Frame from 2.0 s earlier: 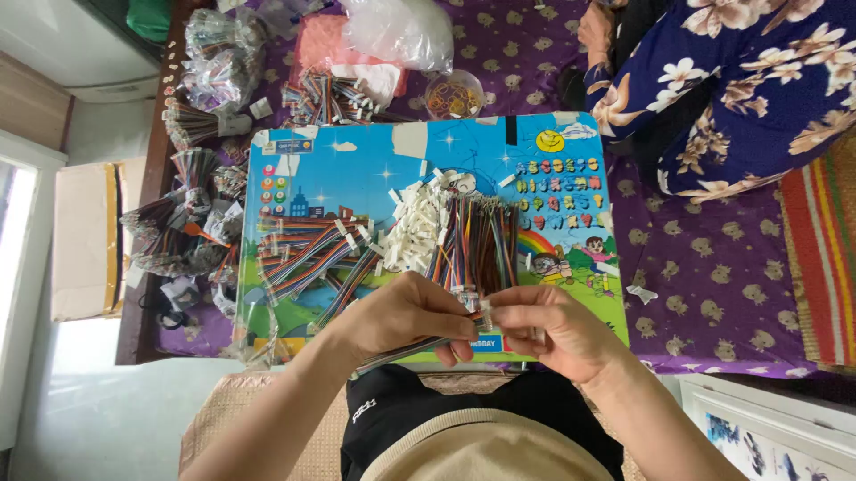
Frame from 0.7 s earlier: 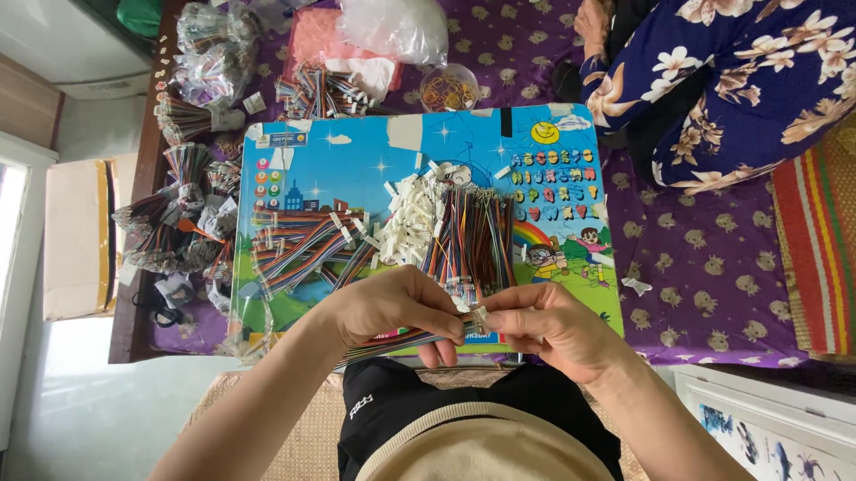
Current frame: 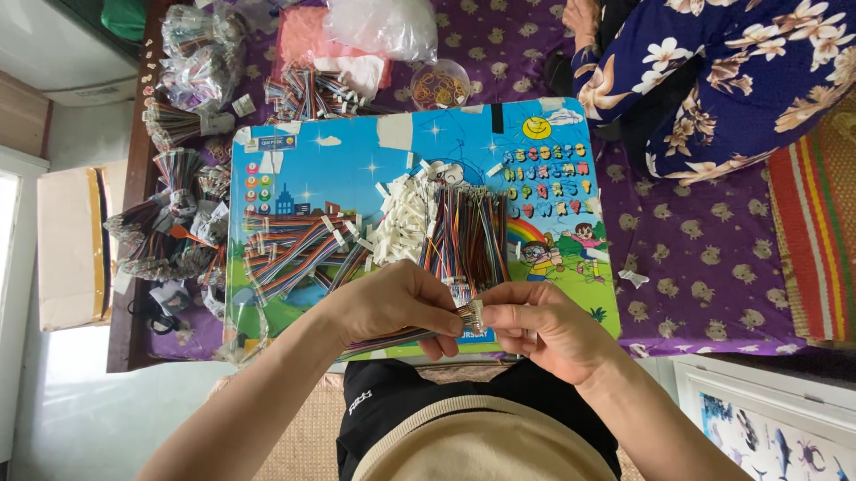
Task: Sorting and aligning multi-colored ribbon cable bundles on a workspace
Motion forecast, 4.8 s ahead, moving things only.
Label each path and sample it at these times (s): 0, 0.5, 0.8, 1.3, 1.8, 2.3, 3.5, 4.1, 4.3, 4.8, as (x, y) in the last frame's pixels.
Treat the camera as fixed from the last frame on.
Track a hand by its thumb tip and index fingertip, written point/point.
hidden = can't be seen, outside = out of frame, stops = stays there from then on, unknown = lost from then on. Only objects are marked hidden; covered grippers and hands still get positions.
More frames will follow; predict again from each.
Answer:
multi-colored ribbon cable: (405, 337) (402, 337) (417, 332) (416, 354) (412, 353) (412, 343) (412, 343) (412, 344) (413, 341) (417, 335)
left hand: (462, 332)/(465, 328) (460, 327)/(463, 328) (468, 315)/(474, 315) (475, 324)/(482, 331) (474, 329)/(477, 333) (472, 334)/(478, 342) (474, 334)/(471, 349) (472, 340)/(477, 338) (469, 336)/(474, 334) (472, 331)/(477, 332)
right hand: (485, 317)/(475, 307) (483, 304)/(470, 290) (491, 307)/(478, 299) (492, 302)/(479, 296) (494, 317)/(478, 282) (504, 318)/(490, 307) (495, 326)/(483, 319) stops

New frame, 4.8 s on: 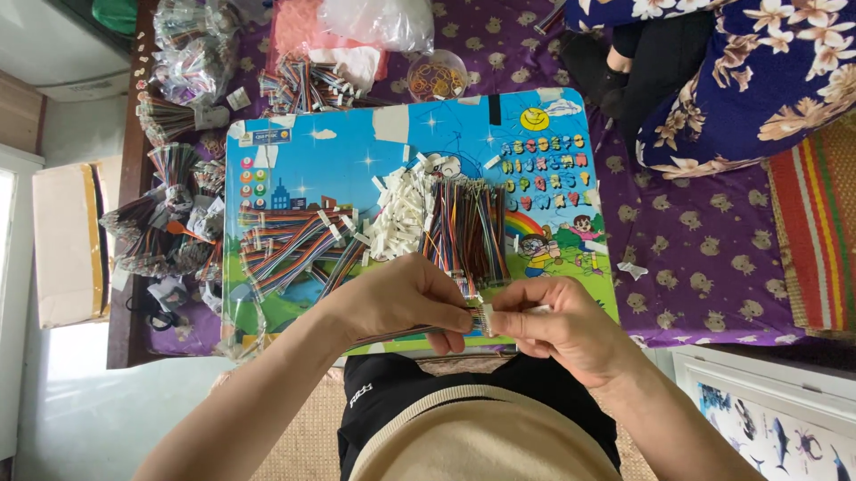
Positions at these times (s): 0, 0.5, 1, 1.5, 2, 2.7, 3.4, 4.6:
multi-colored ribbon cable: (412, 330) (444, 287) (451, 283) (440, 283) (335, 281) stops
multi-colored ribbon cable: hidden hidden hidden hidden hidden (446, 239) (478, 221) (462, 321)
small white connector housing: (487, 318) (485, 287) (481, 286) (468, 284) hidden hidden hidden hidden
left hand: (469, 325)/(474, 326) (481, 301)/(484, 323) (468, 295)/(467, 320) (454, 291)/(449, 313) (421, 272)/(423, 267) (447, 262)/(451, 273) (495, 301)/(492, 321) (516, 279)/(512, 295)
right hand: (487, 321)/(482, 311) (489, 299)/(485, 291) (484, 296)/(480, 288) (471, 289)/(470, 282) (440, 281)/(459, 275) (464, 266)/(467, 279) (491, 306)/(470, 307) (509, 237)/(507, 273)

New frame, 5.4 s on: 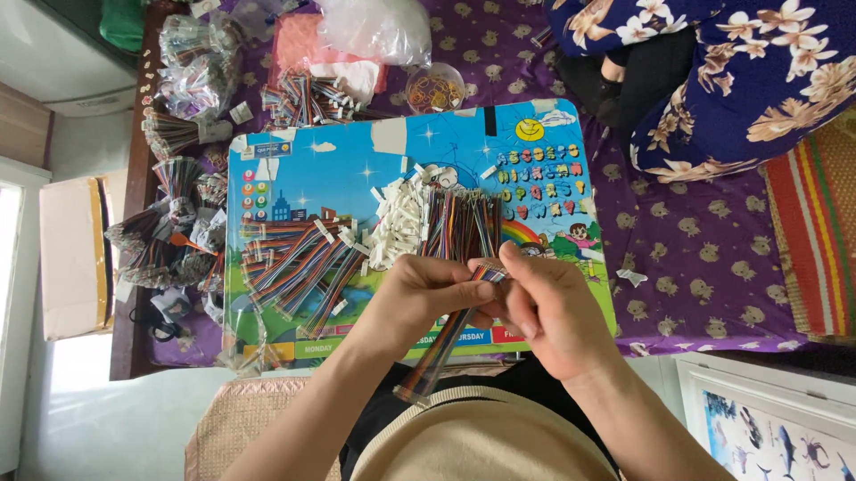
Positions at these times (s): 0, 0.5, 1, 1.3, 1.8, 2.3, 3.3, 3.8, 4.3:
multi-colored ribbon cable: (445, 337) (427, 322) (420, 344) (419, 349) (411, 343) (411, 338) (412, 339) (460, 322) (458, 307)
small white connector housing: hidden (508, 283) (491, 277) (483, 299) (491, 316) (493, 315) (491, 300) (480, 316) (485, 302)
left hand: (500, 291)/(493, 300) (467, 268)/(472, 279) (474, 312)/(482, 313) (477, 315)/(485, 315) (472, 329)/(475, 333) (474, 330)/(479, 334) (478, 317)/(483, 321) (460, 324)/(467, 342) (457, 315)/(466, 334)
right hand: (512, 246)/(514, 318) (518, 274)/(490, 248) (507, 285)/(480, 277) (484, 310)/(466, 298) (502, 321)/(485, 306) (504, 320)/(486, 302) (497, 309)/(490, 300) (479, 323)/(472, 318) (484, 309)/(482, 301)

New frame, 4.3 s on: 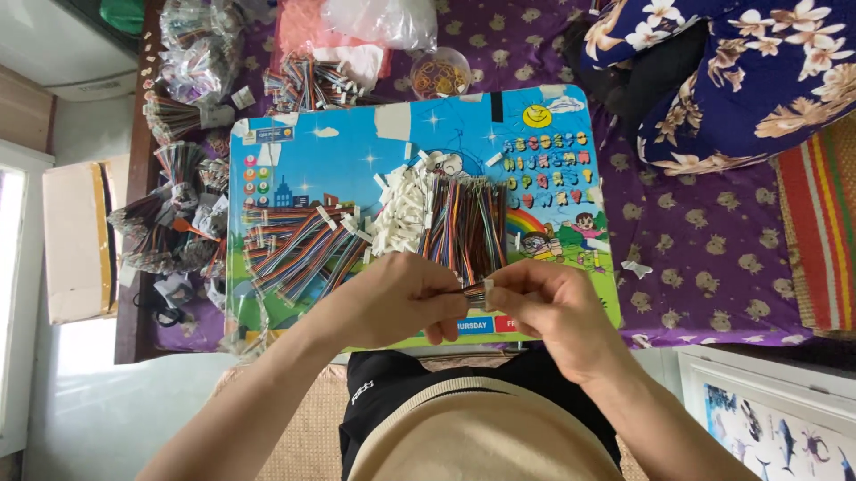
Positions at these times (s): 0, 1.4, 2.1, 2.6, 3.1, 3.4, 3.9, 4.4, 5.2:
multi-colored ribbon cable: (461, 294) (321, 260) stops
multi-colored ribbon cable: hidden (499, 211) (470, 225) (451, 317) (444, 324) (432, 324) (419, 341) (419, 340) (413, 337)
small white connector housing: hidden hidden hidden hidden hidden hidden (508, 280) (492, 297) (494, 315)
left hand: (461, 303)/(469, 322) (488, 262)/(499, 255) (494, 262)/(483, 290) (506, 269)/(500, 284) (504, 271)/(503, 286) (490, 264)/(498, 271) (481, 312)/(492, 313) (482, 314)/(489, 321) (476, 333)/(481, 338)
right hand: (487, 297)/(485, 289) (522, 281)/(522, 289) (489, 307)/(498, 329) (515, 244)/(504, 274) (502, 241)/(500, 273) (512, 243)/(492, 245) (499, 288)/(485, 261) (497, 303)/(492, 289) (508, 318)/(489, 300)

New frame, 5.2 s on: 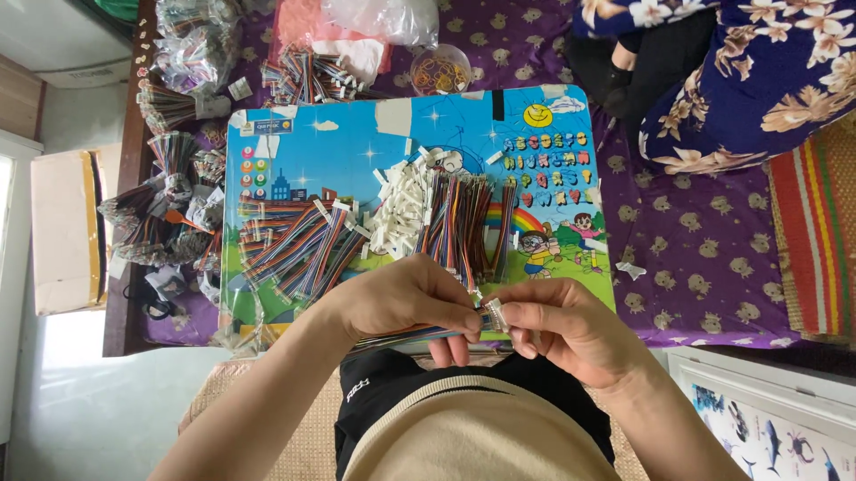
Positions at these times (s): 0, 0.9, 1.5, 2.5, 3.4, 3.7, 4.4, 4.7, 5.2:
multi-colored ribbon cable: (415, 334) (411, 344) (410, 337) (466, 316) (460, 284) (315, 249) stops
multi-colored ribbon cable: (506, 230) (506, 230) (506, 230) (506, 230) (506, 230) (506, 230) (500, 221) (477, 209) hidden
small white connector housing: (496, 313) (495, 316) (497, 314) (488, 310) (484, 284) hidden hidden hidden hidden
left hand: (479, 330)/(483, 336) (482, 330)/(482, 340) (478, 329)/(487, 332) (478, 321)/(480, 331) (470, 294)/(455, 313) (400, 263)/(400, 268) (442, 253)/(447, 252) (488, 261)/(495, 273) (507, 258)/(507, 268)
right hand: (510, 316)/(491, 298) (507, 319)/(488, 302) (507, 317)/(489, 300) (483, 312)/(480, 307) (484, 290)/(482, 280) (501, 259)/(497, 256) (506, 263)/(509, 267) (502, 259)/(509, 267) (496, 281)/(496, 294)

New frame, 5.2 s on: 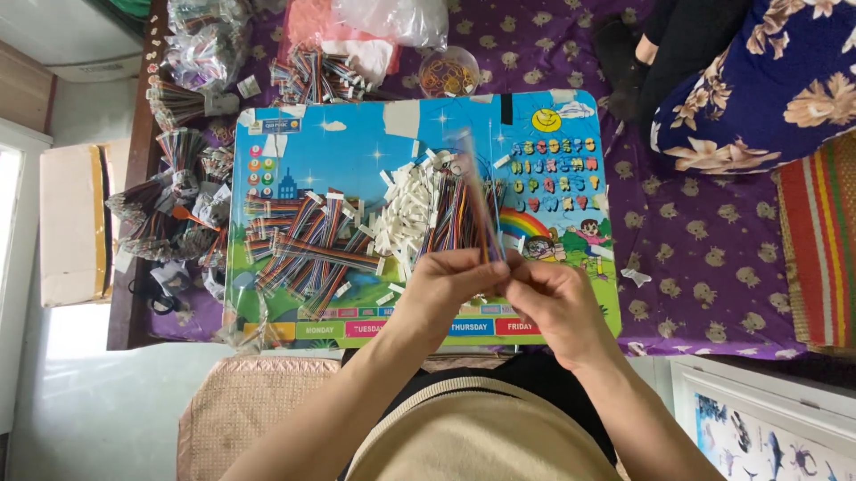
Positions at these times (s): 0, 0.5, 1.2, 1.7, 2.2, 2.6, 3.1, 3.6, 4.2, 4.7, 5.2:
multi-colored ribbon cable: (479, 207) (459, 225) (472, 219) (457, 230) (451, 259) (470, 317) (452, 306) (454, 298) (446, 307) (441, 309) (425, 321)
left hand: (512, 265)/(512, 274) (490, 244)/(496, 234) (497, 266)/(495, 292) (472, 224)/(492, 245) (416, 194)/(438, 193) (517, 284)/(510, 298) (508, 280)/(506, 290) (502, 272)/(502, 285) (495, 274)/(498, 280) (490, 269)/(493, 281) (480, 308)/(483, 310)
right hand: (500, 286)/(500, 300) (487, 301)/(484, 316) (490, 296)/(508, 328) (498, 307)/(507, 335) (492, 322)/(490, 348) (504, 234)/(502, 276) (514, 240)/(518, 291) (512, 239)/(536, 316) (516, 246)/(513, 304) (509, 244)/(488, 250) (495, 288)/(483, 271)

